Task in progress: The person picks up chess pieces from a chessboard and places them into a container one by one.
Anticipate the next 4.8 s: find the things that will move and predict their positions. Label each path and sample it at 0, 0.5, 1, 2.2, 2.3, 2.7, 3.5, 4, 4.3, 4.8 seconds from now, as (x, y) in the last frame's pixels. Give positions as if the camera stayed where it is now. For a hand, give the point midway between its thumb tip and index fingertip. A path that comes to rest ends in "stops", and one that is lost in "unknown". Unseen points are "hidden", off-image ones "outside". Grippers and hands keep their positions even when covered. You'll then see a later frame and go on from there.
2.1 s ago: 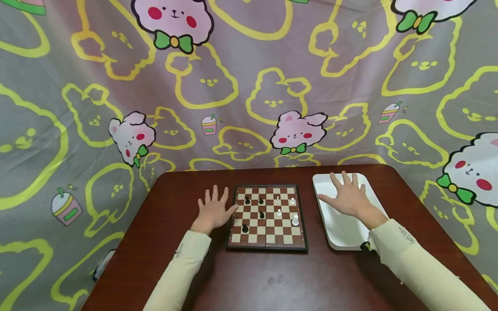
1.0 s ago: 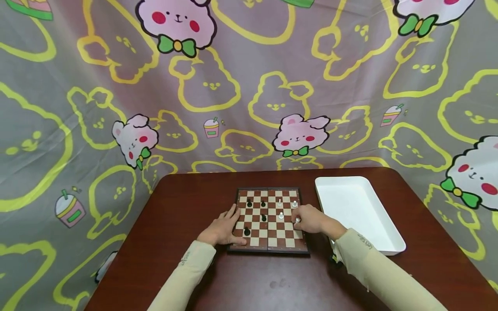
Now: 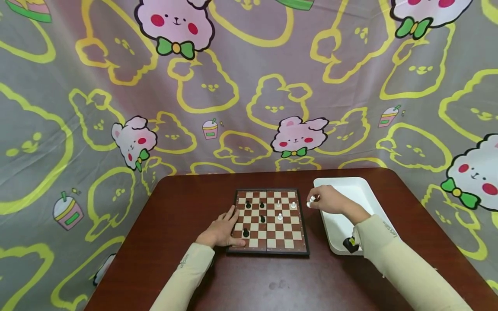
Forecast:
tall white chess piece: (310, 201) (331, 193) (341, 196) hidden hidden hidden hidden (325, 203) stops
white chess piece: (293, 205) (293, 205) (293, 205) (293, 205) (293, 205) (293, 205) (294, 203) (307, 191) (320, 188) (341, 192)
right hand: (308, 205) (329, 197) (340, 199) (307, 198) (302, 199) (292, 205) (293, 204) (306, 193) (318, 190) (340, 193)

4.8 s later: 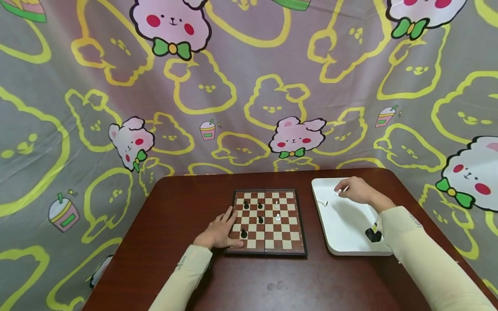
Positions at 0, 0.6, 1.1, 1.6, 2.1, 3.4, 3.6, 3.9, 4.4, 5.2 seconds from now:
white chess piece: (338, 193) (340, 204) (340, 204) (340, 204) (340, 204) hidden hidden hidden hidden hidden
white chess piece: (278, 217) (278, 217) (278, 217) (278, 217) (278, 217) (293, 199) (303, 195) (321, 191) (337, 193) (328, 211)
right hand: (337, 194) (343, 195) (325, 196) (295, 206) (280, 215) (292, 200) (302, 195) (317, 192) (336, 194) (331, 193)

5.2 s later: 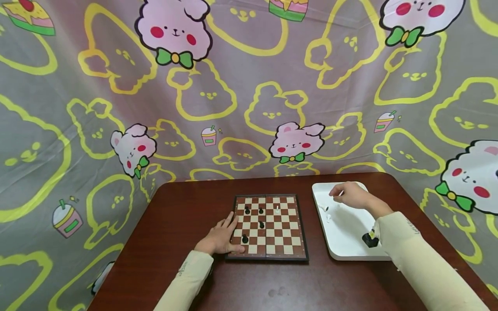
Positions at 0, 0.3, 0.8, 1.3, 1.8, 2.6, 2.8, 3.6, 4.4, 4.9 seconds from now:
small white chess pawn: (279, 207) (279, 207) (279, 207) (278, 208) (278, 208) (313, 196) (323, 194) (339, 212) stops
right hand: (332, 198) (314, 198) (286, 204) (275, 211) (276, 211) (312, 196) (322, 195) (337, 198) (294, 211) (266, 223)

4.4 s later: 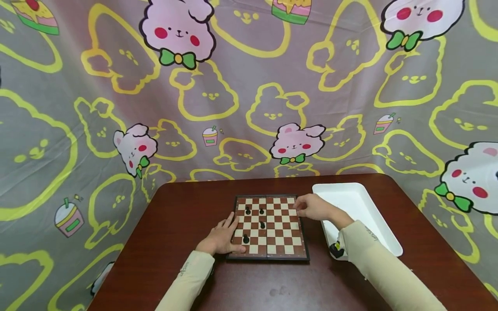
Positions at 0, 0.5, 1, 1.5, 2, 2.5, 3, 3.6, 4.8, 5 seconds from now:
black chess piece: (262, 225) (262, 225) (262, 224) (265, 226) (289, 210) (324, 202) (334, 229) stops
right hand: (295, 211) (267, 223) (259, 226) (263, 227) (288, 211) (324, 202) (343, 204) (327, 201) (259, 210) (258, 212)

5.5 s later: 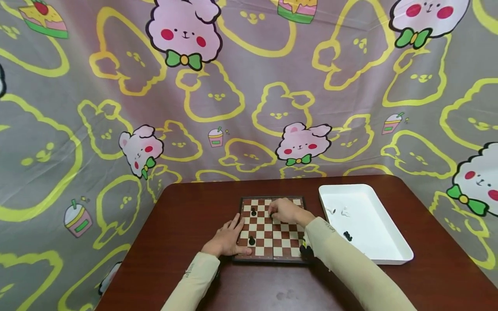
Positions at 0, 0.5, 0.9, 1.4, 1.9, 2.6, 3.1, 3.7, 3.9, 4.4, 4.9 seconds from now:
black chess pawn: (271, 214) (297, 208) (325, 204) (343, 207) (335, 214) stops
tall black chess piece: (251, 241) (251, 241) (251, 241) (251, 241) (251, 241) (251, 241) (251, 241) (252, 241) (251, 240) (261, 234) (298, 212)
right hand: (270, 216) (296, 209) (325, 204) (342, 205) (336, 204) (280, 227) (254, 239) (250, 243) (250, 243) (259, 237) (296, 216)

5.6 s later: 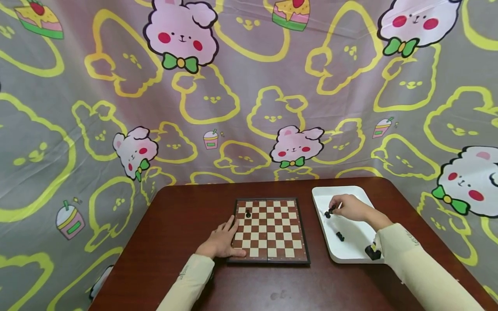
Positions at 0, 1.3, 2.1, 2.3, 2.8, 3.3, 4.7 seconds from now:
tall black chess piece: (331, 210) (340, 216) (340, 216) (340, 216) (340, 216) (340, 216) hidden
black chess piece: (247, 214) (247, 214) (247, 214) (247, 214) (248, 214) (251, 216) (331, 210)
right hand: (332, 212) (311, 203) (262, 211) (255, 212) (247, 213) (249, 216) (329, 214)

